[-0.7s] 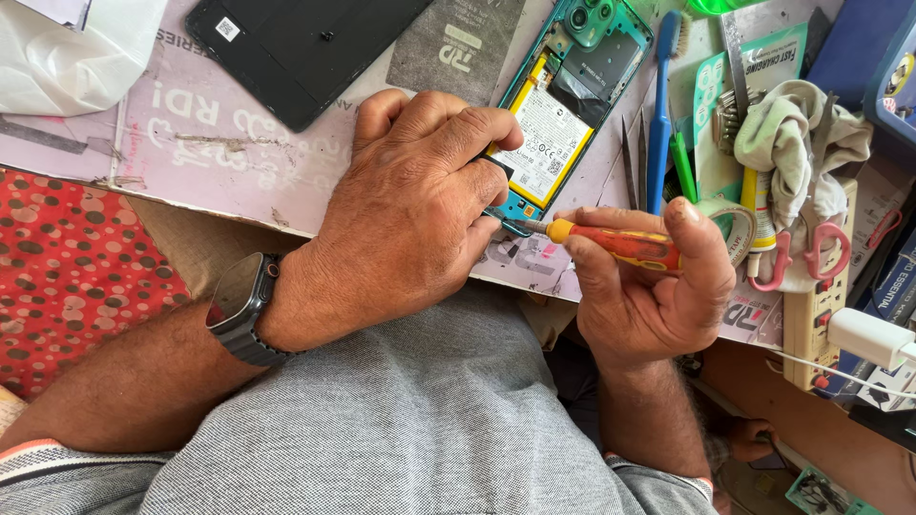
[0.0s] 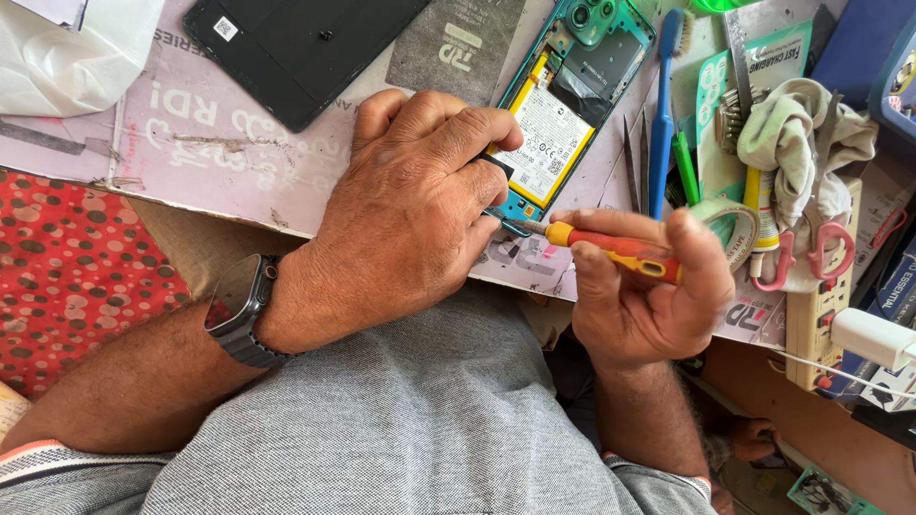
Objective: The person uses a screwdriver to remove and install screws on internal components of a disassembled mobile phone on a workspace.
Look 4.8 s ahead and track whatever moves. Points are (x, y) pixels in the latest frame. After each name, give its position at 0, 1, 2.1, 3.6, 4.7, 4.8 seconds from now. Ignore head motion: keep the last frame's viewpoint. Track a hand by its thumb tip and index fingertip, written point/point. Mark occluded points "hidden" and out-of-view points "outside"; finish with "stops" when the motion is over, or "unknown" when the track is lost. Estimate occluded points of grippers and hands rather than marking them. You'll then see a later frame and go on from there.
red and yellow screwdriver: (608, 248) (639, 240) (684, 268) (637, 239) (663, 276) (648, 275)
left hand: (499, 216)/(491, 195) (505, 242)/(496, 221) (482, 194)/(480, 175) (506, 228)/(501, 208) (495, 219)/(507, 159) (497, 218)/(505, 161)
right hand: (586, 255)/(683, 223) (639, 246)/(729, 209) (685, 271)/(798, 263) (638, 256)/(723, 210) (654, 288)/(759, 260) (635, 286)/(736, 268)

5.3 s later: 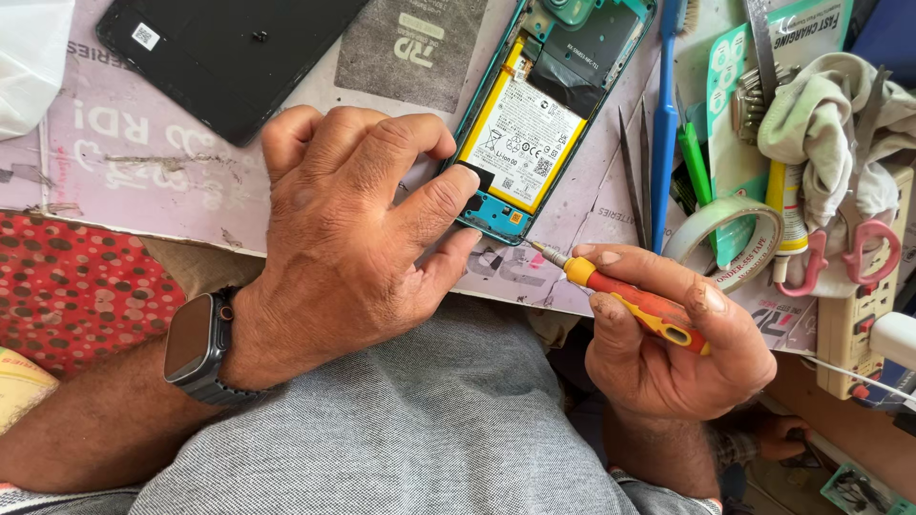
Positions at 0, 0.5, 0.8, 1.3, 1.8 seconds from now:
red and yellow screwdriver: (624, 295) (620, 292) (608, 288) (607, 280) (606, 280)
right hand: (608, 299)/(709, 287) (602, 295)/(702, 286) (596, 308)/(703, 282) (590, 288)/(681, 264) (579, 316)/(686, 270)

